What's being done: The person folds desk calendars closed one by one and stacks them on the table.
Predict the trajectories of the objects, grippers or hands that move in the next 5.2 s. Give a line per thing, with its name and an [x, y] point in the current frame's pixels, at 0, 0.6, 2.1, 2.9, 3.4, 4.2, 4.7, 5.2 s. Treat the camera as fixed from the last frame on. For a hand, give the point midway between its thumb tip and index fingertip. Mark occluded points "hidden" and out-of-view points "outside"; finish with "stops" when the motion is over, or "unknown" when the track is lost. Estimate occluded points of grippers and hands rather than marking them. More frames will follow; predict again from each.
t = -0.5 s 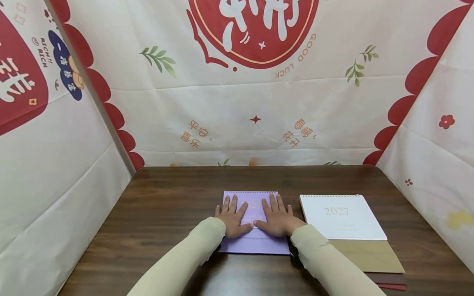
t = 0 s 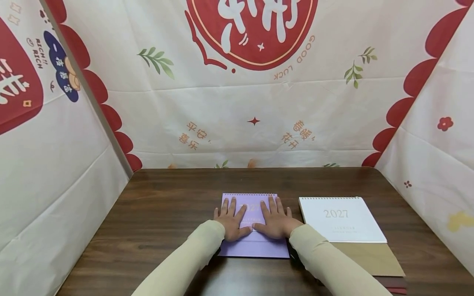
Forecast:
purple 2027 desk calendar: [252, 224] [252, 225] [252, 224] [251, 221] [263, 214] [327, 220] [348, 228] [346, 232]
left hand: [255, 217] [256, 217] [230, 218] [228, 212] [238, 203] [303, 213] [329, 228] [331, 234]
right hand: [265, 213] [265, 213] [287, 209] [286, 204] [299, 196] [359, 200] unknown

